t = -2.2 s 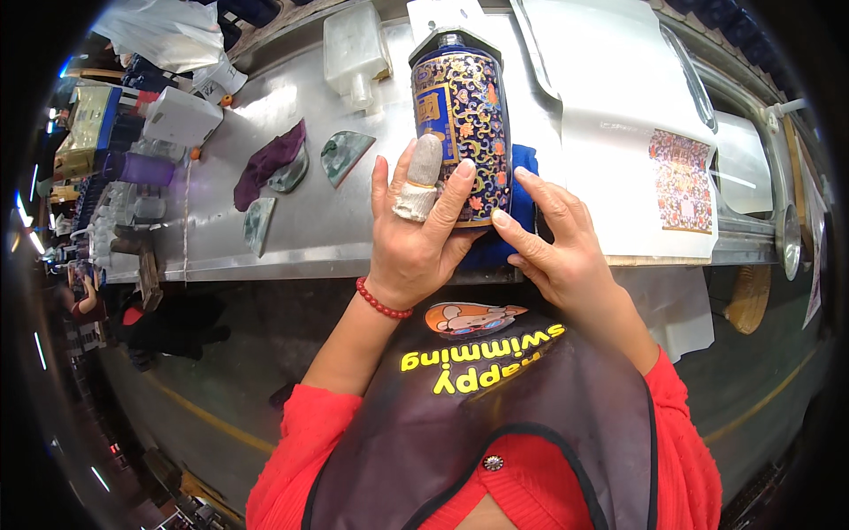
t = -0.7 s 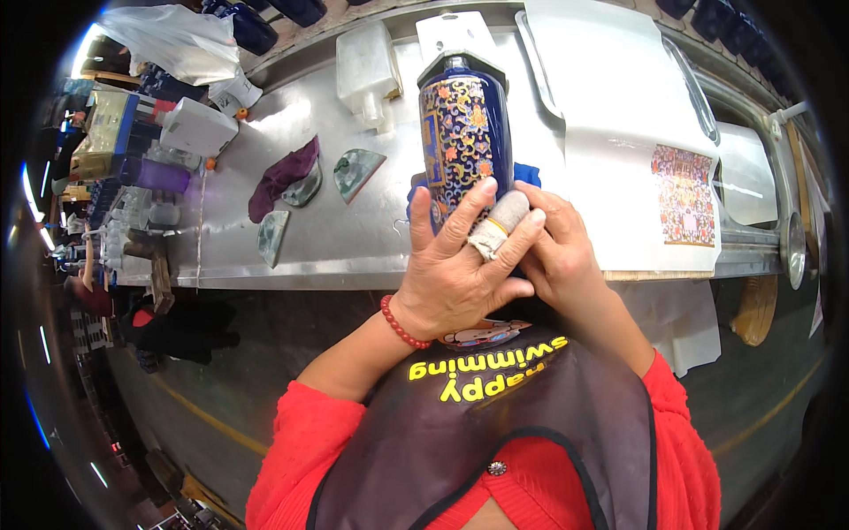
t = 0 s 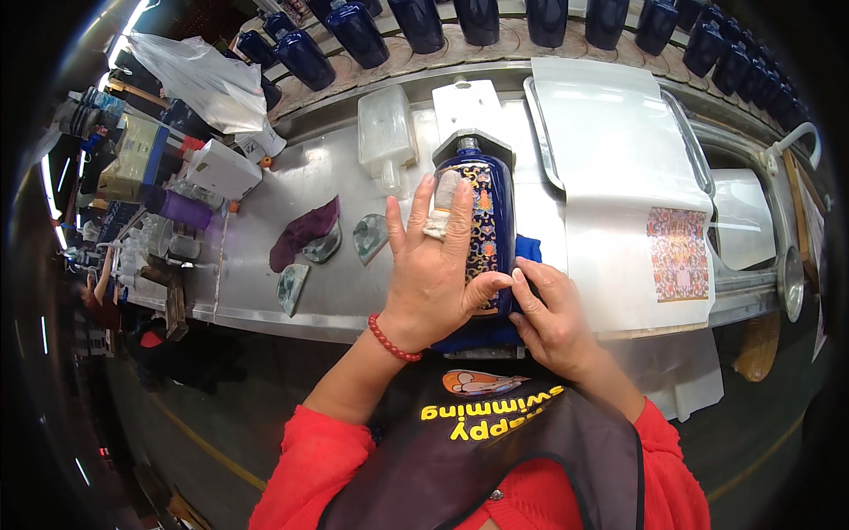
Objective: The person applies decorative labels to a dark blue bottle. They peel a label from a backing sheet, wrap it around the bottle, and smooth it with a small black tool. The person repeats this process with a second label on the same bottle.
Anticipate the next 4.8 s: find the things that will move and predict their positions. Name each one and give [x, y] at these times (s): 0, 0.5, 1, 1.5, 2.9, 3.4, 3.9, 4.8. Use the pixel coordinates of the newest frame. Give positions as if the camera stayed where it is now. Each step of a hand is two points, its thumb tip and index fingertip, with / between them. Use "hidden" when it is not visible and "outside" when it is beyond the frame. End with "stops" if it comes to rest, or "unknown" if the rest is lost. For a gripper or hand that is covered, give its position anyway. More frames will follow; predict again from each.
small black scraper with white edge: hidden hidden hidden hidden hidden [513, 293] [496, 318] [478, 300]
left hand: [518, 284]/[464, 180] [510, 236]/[467, 159] [529, 236]/[484, 159] [543, 258]/[496, 167] [494, 314]/[443, 240] [494, 310]/[436, 233] [499, 311]/[439, 230] [500, 315]/[443, 235]

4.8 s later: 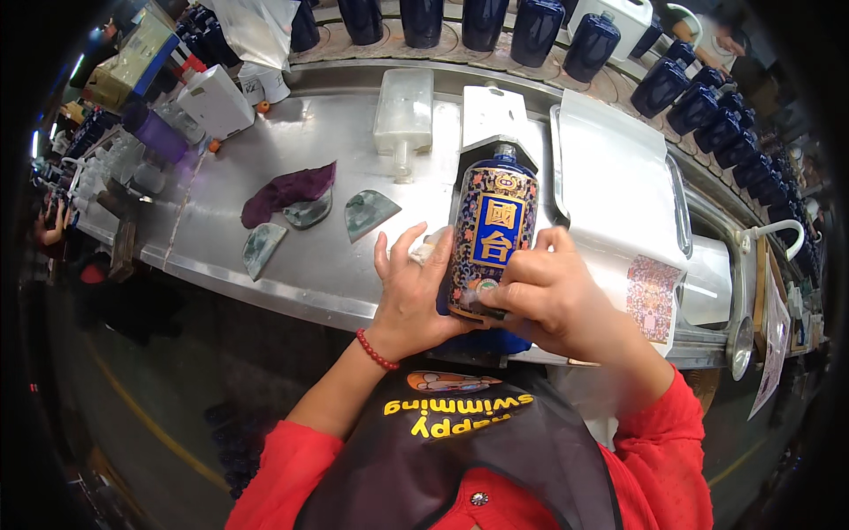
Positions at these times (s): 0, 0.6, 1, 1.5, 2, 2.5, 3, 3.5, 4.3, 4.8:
small black scraper with white edge: [486, 305] [480, 335] [518, 176] [514, 263] [505, 332] [512, 304] [511, 325] [545, 316] [526, 312] [490, 303]
right hand: [505, 271]/[500, 260] [499, 292]/[499, 276] [502, 230]/[506, 221] [507, 345]/[496, 334] [525, 341]/[512, 329] [530, 330]/[519, 310] [525, 339]/[516, 323] [536, 310]/[538, 300] [523, 297]/[528, 253] [499, 289]/[495, 253]

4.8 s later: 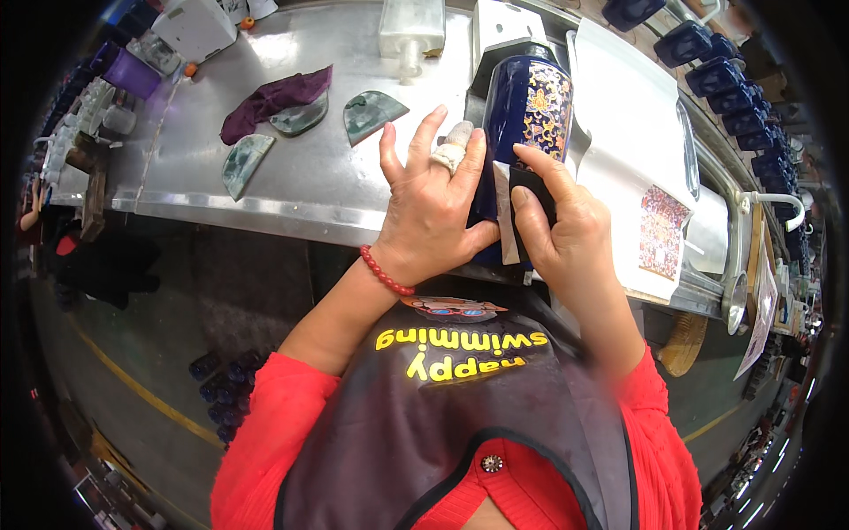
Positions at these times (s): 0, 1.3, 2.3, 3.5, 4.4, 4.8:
dark blue decorated bottle: [524, 136] [535, 124] [534, 134] [516, 138] [550, 133] [522, 128]
small black scraper with white edge: [520, 209] [566, 204] [577, 120] [593, 129] [571, 160] [568, 169]
left hand: [497, 226]/[477, 136] [559, 204]/[514, 81] [550, 235]/[533, 110] [508, 250]/[482, 128] [562, 241]/[549, 111] [540, 274]/[537, 183]
right hand: [530, 195]/[527, 154] [566, 192]/[576, 180] [574, 104]/[575, 95] [590, 107]/[587, 98] [580, 137]/[570, 128] [580, 146]/[571, 133]

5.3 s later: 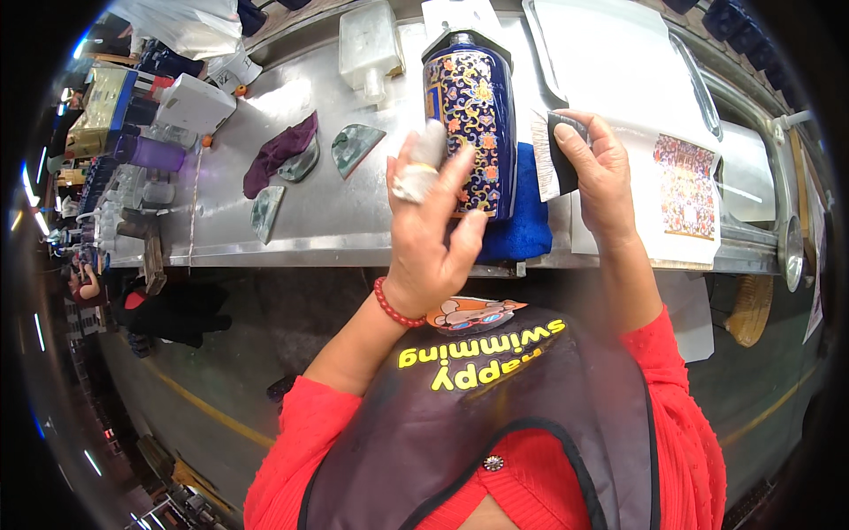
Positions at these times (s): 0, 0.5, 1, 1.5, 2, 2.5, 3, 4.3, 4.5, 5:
small black scraper with white edge: [557, 154] [564, 159] [566, 162] [565, 163] [562, 163] [566, 163] [562, 159] [492, 163] [478, 164] [532, 54]
left hand: [483, 218]/[475, 151] [478, 207]/[464, 119] [484, 206]/[464, 122] [502, 210]/[454, 115] [508, 225]/[491, 142] [505, 227]/[504, 159] [482, 214]/[512, 178] [493, 229]/[432, 145] [488, 226]/[428, 148] [489, 219]/[428, 151]
right hand: [558, 127]/[550, 115] [564, 134]/[556, 121] [566, 137]/[558, 123] [565, 138]/[556, 122] [564, 140]/[557, 125] [567, 142]/[559, 127] [563, 146]/[560, 125] [514, 185]/[501, 167] [515, 163]/[502, 146] [517, 126]/[504, 98]

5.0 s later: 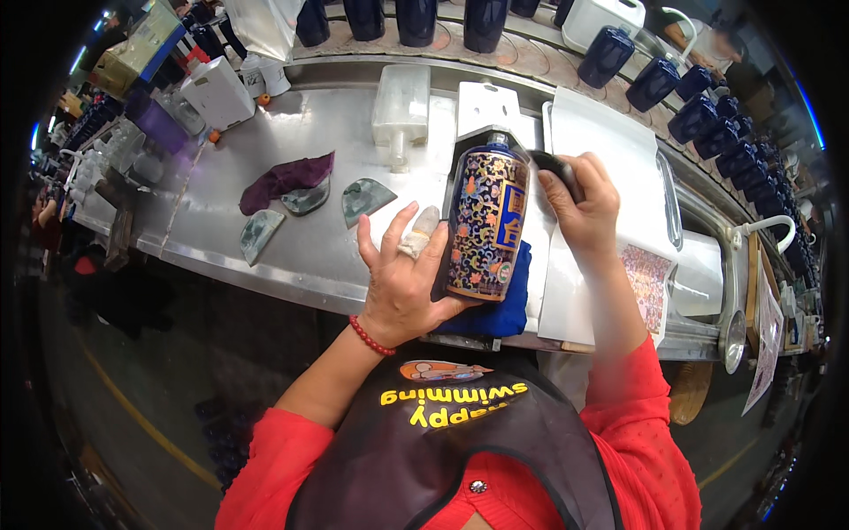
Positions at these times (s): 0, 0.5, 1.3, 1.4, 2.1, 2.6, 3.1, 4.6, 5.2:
dark blue decorated bottle: [488, 221] [487, 221] [486, 218] [487, 221] [486, 221] [487, 220] [484, 219] [470, 217] [471, 218]
small black scraper with white edge: [552, 168] [500, 208] [475, 241] [496, 235] [534, 233] [515, 282] [516, 263] hidden hidden
left hand: [476, 297]/[440, 226] [473, 301]/[439, 231] [482, 300]/[445, 220] [482, 302]/[446, 220] [476, 303]/[440, 217] [479, 301]/[447, 218] [471, 300]/[443, 221] [464, 294]/[424, 216] [464, 295]/[425, 216]
right hand: [522, 224]/[519, 199] [520, 214]/[522, 200] [503, 250]/[488, 229] [501, 255]/[492, 230] [525, 277]/[520, 251] [520, 277]/[522, 256] [517, 253]/[517, 223] [661, 267]/[659, 273] [671, 273]/[674, 272]

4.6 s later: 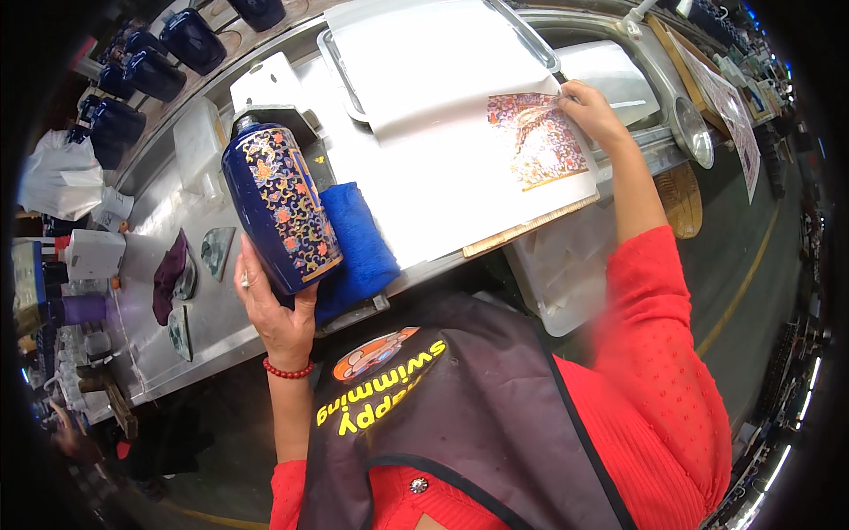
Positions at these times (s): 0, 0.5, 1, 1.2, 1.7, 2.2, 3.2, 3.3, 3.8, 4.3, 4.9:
dark blue decorated bottle: [281, 205] [282, 206] [282, 206] [282, 206] [276, 208] [276, 208] [296, 200] [297, 201] [284, 201] [219, 247] [219, 247]
small black scraper with white edge: hidden hidden [580, 108] [581, 104] [586, 116] [611, 124] hidden hidden hidden [291, 80] [306, 127]
floral patterned label: [537, 139] [542, 139] [541, 141] [540, 140] [541, 152] [526, 175] [413, 65] [414, 64] [341, 67] [238, 267] [249, 270]
right hand: [553, 98]/[557, 105] [567, 98]/[570, 94] [560, 108]/[568, 102] [560, 103]/[568, 99] [565, 124]/[569, 116] [598, 138]/[599, 101] [421, 34]/[426, 30] [422, 28]/[428, 23] [366, 17]/[383, 3] [314, 200]/[286, 181] [323, 221]/[295, 206]

